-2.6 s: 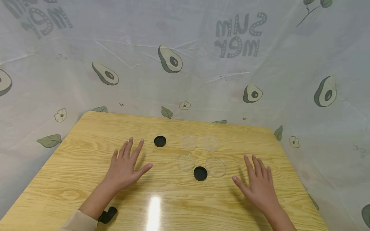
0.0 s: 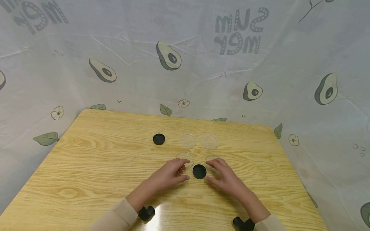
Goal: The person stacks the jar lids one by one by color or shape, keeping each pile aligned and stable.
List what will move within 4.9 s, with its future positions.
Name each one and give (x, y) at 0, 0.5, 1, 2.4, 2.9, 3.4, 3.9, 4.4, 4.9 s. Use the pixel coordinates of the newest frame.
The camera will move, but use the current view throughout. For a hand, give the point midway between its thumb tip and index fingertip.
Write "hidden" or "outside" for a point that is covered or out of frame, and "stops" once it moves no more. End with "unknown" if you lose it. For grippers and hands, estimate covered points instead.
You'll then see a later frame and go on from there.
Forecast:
black jar lid: (199, 171) (199, 171) (199, 171) (201, 171) (199, 170) (194, 169) (186, 168) (176, 165) (169, 163)
left hand: (193, 170) (199, 171) (201, 170) (203, 170) (201, 169) (196, 169) (189, 168) (179, 165) (171, 164)
right hand: (208, 170) (206, 171) (205, 172) (205, 171) (203, 170) (198, 170) (190, 169) (180, 165) (173, 163)

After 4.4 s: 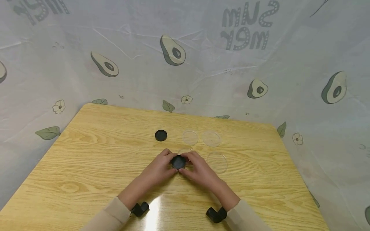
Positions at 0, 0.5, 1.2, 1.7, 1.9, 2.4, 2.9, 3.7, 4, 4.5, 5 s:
black jar lid: (179, 162) (171, 160) (163, 160) stops
left hand: (181, 163) (173, 161) (166, 161) (163, 161) (163, 161) (163, 161) (163, 161) (160, 137) (161, 135) (162, 134) (164, 134)
right hand: (183, 163) (176, 161) (168, 160) stops

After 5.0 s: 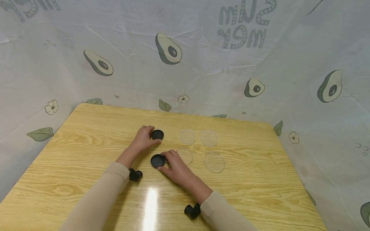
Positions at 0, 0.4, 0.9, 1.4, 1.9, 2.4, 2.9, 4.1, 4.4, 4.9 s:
black jar lid: (157, 135) (157, 135) (157, 135) (157, 135) (157, 134) (158, 134) (157, 136) (155, 145) (155, 147) (155, 151)
left hand: (161, 134) (161, 135) (161, 135) (161, 135) (161, 134) (162, 135) (160, 136) (158, 145) (158, 147) (158, 151)

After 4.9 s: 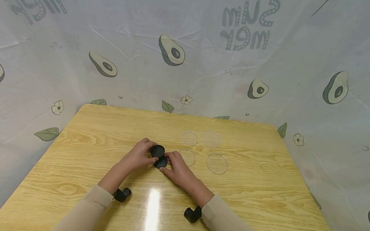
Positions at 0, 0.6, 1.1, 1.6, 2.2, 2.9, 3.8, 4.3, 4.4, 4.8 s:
black jar lid: (157, 151) (157, 156) (159, 159) stops
left hand: (161, 152) (161, 157) (162, 160) stops

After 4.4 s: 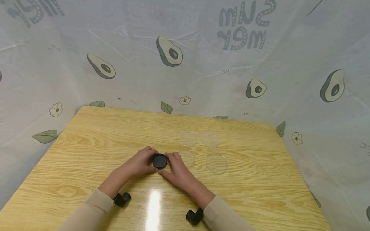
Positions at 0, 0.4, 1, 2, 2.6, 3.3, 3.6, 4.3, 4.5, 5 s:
right hand: (165, 162) (168, 160) (186, 154) (189, 156) (189, 156) (189, 158) (190, 160) (189, 163) stops

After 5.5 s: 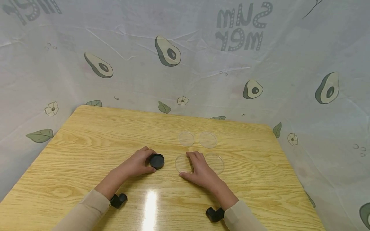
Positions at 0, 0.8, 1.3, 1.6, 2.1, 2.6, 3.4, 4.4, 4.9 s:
right hand: (187, 163) (190, 153) (194, 141) (193, 138) (191, 136) (189, 136) (189, 137) stops

